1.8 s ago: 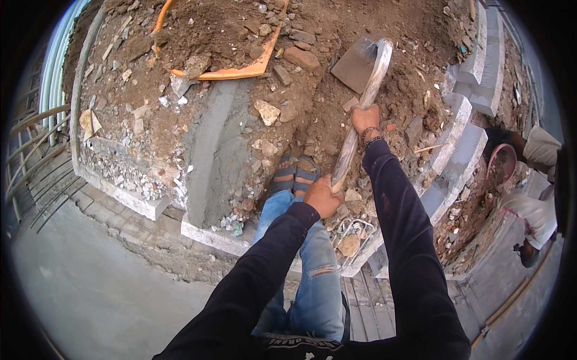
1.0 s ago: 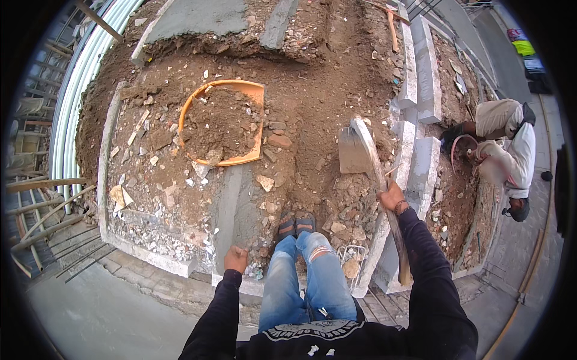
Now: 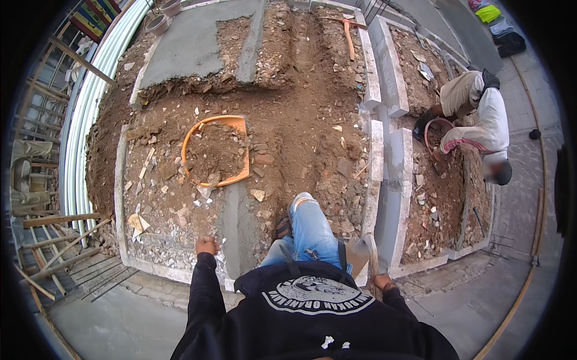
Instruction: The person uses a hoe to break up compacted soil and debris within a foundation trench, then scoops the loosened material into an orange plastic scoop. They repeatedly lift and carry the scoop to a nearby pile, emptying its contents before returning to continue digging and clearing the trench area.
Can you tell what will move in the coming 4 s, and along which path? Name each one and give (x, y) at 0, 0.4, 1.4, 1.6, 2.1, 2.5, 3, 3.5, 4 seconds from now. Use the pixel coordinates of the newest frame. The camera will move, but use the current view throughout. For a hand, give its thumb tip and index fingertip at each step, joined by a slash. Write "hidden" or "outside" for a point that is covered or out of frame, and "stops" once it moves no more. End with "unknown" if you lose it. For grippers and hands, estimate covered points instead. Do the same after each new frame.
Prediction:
hoe with wooden handle: (372, 258) (375, 254) (368, 243) (374, 229) (371, 213) (363, 221) (356, 218) (312, 214) (259, 152)
left hand: (212, 237)/(212, 241) (221, 242)/(219, 246) (230, 230)/(229, 234) (232, 185)/(231, 190) (249, 160)/(245, 165) (251, 98)/(248, 101) (284, 87)/(279, 89) (307, 55)/(305, 54) (347, 62)/(346, 61)
right hand: (368, 280)/(369, 281) (366, 270)/(362, 273) (371, 261)/(369, 264) (376, 247)/(374, 249) (367, 234)/(364, 235) (355, 238)/(353, 239) (342, 230)/(341, 231) (293, 209)/(292, 214) (248, 138)/(244, 137)

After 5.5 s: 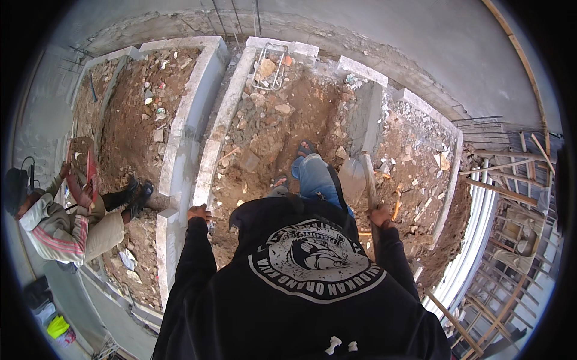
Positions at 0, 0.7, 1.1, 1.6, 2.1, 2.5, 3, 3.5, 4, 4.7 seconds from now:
hoe with wooden handle: (371, 189) (384, 178) (391, 129) (390, 112) (400, 125) (398, 91) (386, 70) hidden hidden (300, 20)
left hand: (207, 204)/(206, 207) (253, 135)/(252, 142) (247, 119)/(244, 125) (247, 110)/(244, 115) (270, 81)/(267, 86) (261, 99)/(261, 106) (281, 120)/(282, 128) (288, 140)/(295, 145) (319, 142)/(325, 143) (379, 116)/(382, 116)
right hand: (368, 212)/(371, 213) (384, 197)/(385, 201) (395, 150)/(398, 153) (393, 132)/(396, 135) (400, 141)/(402, 144) (404, 106)/(406, 110) (400, 84)/(402, 85) (408, 66)/(408, 64) (375, 24)/(373, 23) (317, 11)/(314, 9)

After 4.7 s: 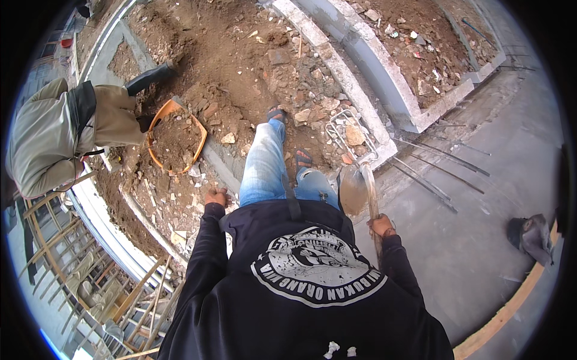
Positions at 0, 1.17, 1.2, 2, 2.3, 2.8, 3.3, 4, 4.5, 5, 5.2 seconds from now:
hoe with wooden handle: (372, 198) (349, 192) (348, 192) (364, 186) (365, 190) (367, 199) (376, 187) (386, 187) (380, 192) (381, 184) (378, 182)
left hand: (226, 187)/(225, 191) (185, 104)/(185, 109) (187, 106)/(186, 110) (189, 127)/(189, 131) (193, 179)/(190, 183) (191, 134)/(189, 140) (204, 169)/(203, 174) (220, 207)/(219, 213) (212, 182)/(211, 187) (242, 214)/(242, 220) (227, 198)/(227, 202)
right hand: (369, 222)/(373, 222) (341, 222)/(345, 224) (341, 222)/(346, 224) (361, 213)/(364, 213) (363, 211)/(368, 210) (362, 222)/(365, 223) (379, 216)/(384, 215) (388, 213)/(393, 211) (382, 217)/(386, 216) (386, 211)/(388, 212) (381, 206)/(383, 208)

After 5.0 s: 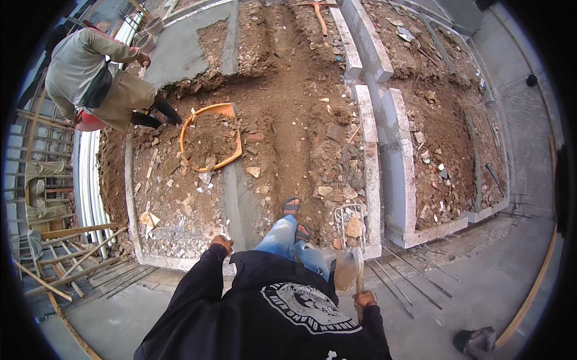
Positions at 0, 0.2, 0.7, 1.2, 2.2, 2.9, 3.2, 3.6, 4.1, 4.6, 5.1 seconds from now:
hoe with wooden handle: (360, 274) (358, 272) (357, 264) (357, 269) (361, 248) (379, 207) (370, 190) (372, 171) hidden hidden hidden
left hand: (232, 241)/(229, 246) (228, 219)/(224, 223) (233, 214)/(230, 218) (243, 191)/(239, 194) (230, 210)/(228, 214) (229, 180)/(228, 184) (233, 204)/(232, 207) (222, 161)/(221, 165) (238, 192)/(234, 194) (218, 129)/(218, 135) (252, 176)/(248, 184)
right hand: (354, 298)/(355, 299) (352, 292)/(353, 295) (352, 284)/(354, 287) (350, 289)/(352, 290) (359, 272)/(360, 272) (381, 231)/(390, 231) (375, 213)/(384, 214) (379, 194)/(385, 193) (376, 198)/(380, 198) (378, 194)/(380, 198) (373, 165)/(377, 168)

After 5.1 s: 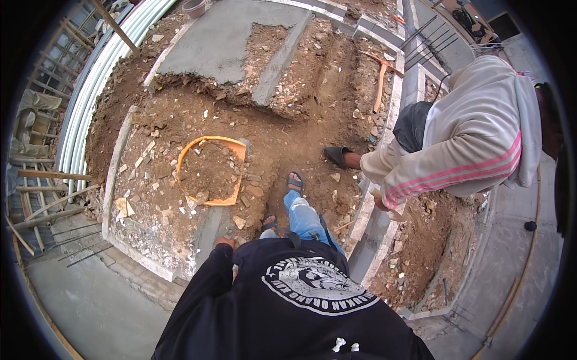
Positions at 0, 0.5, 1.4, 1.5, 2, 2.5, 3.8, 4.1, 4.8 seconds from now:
hoe with wooden handle: hidden hidden hidden hidden (285, 50) (187, 60) (108, 177) (110, 169) (99, 180)
left hand: (236, 240)/(229, 244) (239, 156)/(238, 160) (237, 177)/(240, 183) (234, 163)/(237, 166) (208, 153)/(212, 155) (244, 148)/(248, 145) (153, 201)/(159, 196) (144, 180)/(151, 174) (121, 177)/(123, 167)
right hand: (342, 269)/(344, 271) (337, 151)/(342, 153) (370, 148)/(375, 147) (367, 129)/(371, 128) (307, 49)/(309, 46) (201, 41)/(201, 40) (91, 145)/(89, 148) (93, 131)/(95, 136) (105, 275)/(107, 273)

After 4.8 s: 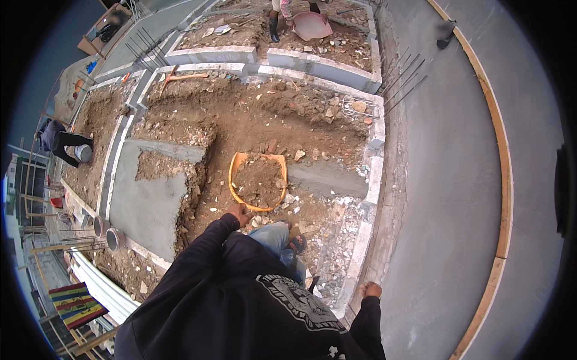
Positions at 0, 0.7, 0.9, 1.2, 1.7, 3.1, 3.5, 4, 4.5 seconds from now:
orange plastic scoop: (259, 181) (259, 181) (259, 181) (259, 181) (259, 181) (269, 188) (260, 186) (244, 224) (201, 337)
left hand: (254, 214)/(246, 218) (234, 223)/(233, 227) (230, 228)/(229, 233) (237, 242)/(236, 248) (229, 199)/(225, 201) (250, 207)/(254, 211) (253, 215)/(260, 222) (253, 253)/(257, 256) (229, 351)/(236, 347)
right hand: (371, 282)/(368, 281) (354, 214)/(352, 213) (359, 197)/(358, 201) (338, 171)/(337, 169) (304, 190)/(307, 196) (302, 172)/(305, 179) (296, 146)/(296, 153) (242, 165)/(246, 162) (151, 307)/(158, 304)

